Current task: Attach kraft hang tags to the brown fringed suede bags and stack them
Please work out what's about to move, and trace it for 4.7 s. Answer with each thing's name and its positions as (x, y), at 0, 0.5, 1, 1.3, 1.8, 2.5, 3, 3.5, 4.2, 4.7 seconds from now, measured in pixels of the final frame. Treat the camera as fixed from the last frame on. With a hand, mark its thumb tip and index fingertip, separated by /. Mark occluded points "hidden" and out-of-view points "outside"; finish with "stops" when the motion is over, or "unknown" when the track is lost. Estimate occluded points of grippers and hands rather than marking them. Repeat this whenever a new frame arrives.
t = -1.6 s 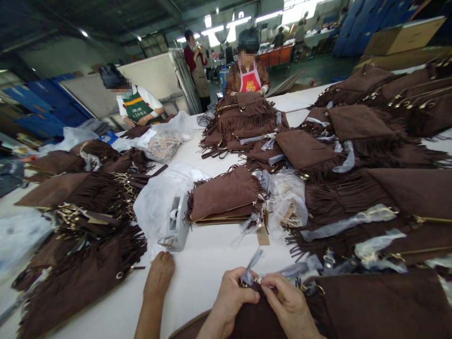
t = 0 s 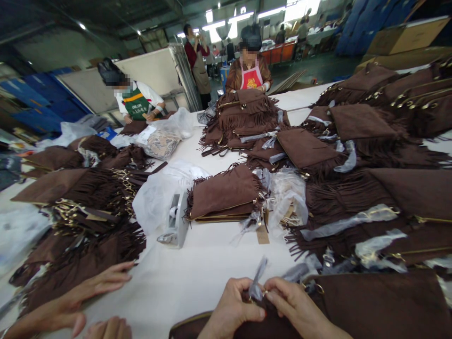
brown fringed suede bag: (254, 328) (248, 332) outside outside outside (256, 327) (257, 325) stops
left hand: (263, 320)/(266, 299) (252, 294)/(251, 271) (260, 314)/(270, 321) (264, 325)/(272, 323) (262, 316)/(268, 320) (255, 287)/(257, 292) (257, 285)/(260, 287) (266, 296)/(266, 307) (255, 284)/(261, 289) (257, 273)/(261, 280)
right hand: (266, 292)/(263, 301) (275, 315)/(270, 316) unknown

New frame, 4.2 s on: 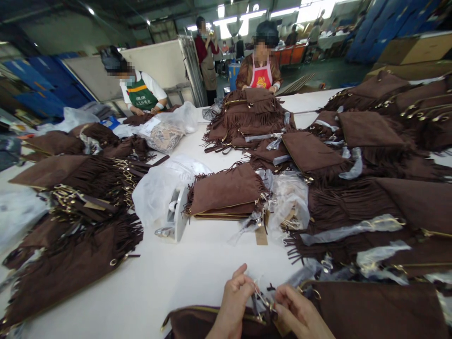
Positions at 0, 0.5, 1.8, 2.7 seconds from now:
left hand: (252, 285)/(257, 290) (255, 274)/(258, 281) (257, 280)/(260, 280) (264, 287)/(268, 284)
right hand: (275, 300)/(275, 306) (285, 306)/(274, 300) (267, 285)/(259, 290) (263, 286)/(256, 284)

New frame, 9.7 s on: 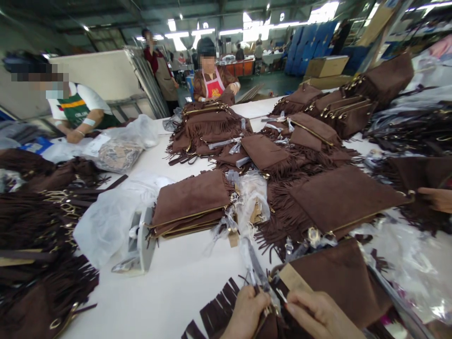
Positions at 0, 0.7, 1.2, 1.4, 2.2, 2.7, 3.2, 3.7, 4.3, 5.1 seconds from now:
brown fringed suede bag: (249, 333) (263, 330) (264, 332) (264, 331) (260, 334) (265, 332) (267, 333) (263, 331) stops
kraft hang tag: (295, 280) hidden hidden hidden hidden hidden hidden (292, 328) stops
right hand: (286, 304)/(291, 322) (290, 320)/(287, 332) (286, 317)/(287, 332) (280, 314)/(287, 332) (278, 315)/(284, 334) (279, 315)/(283, 333) (283, 321)/(279, 332) (276, 300)/(272, 312) (267, 293)/(268, 304) (287, 309)/(286, 313)

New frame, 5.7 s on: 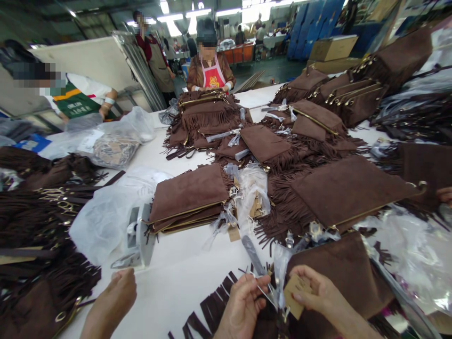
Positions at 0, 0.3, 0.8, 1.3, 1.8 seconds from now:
kraft hang tag: (296, 295) (270, 288) (264, 287) (268, 298) (268, 296)
left hand: (258, 280)/(252, 281) (250, 270)/(256, 275) (274, 295)/(263, 272) (263, 283)/(256, 271) (257, 289)/(254, 274)
right hand: (293, 295)/(293, 284) (269, 282)/(271, 278) (265, 291)/(260, 265) (261, 289)/(262, 282) (260, 286)/(261, 275)

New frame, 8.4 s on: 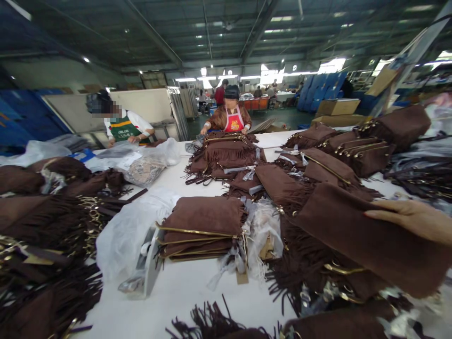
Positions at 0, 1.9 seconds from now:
brown fringed suede bag: (367, 240) (352, 231)
right hand: (376, 195)/(377, 196) outside/(266, 320)

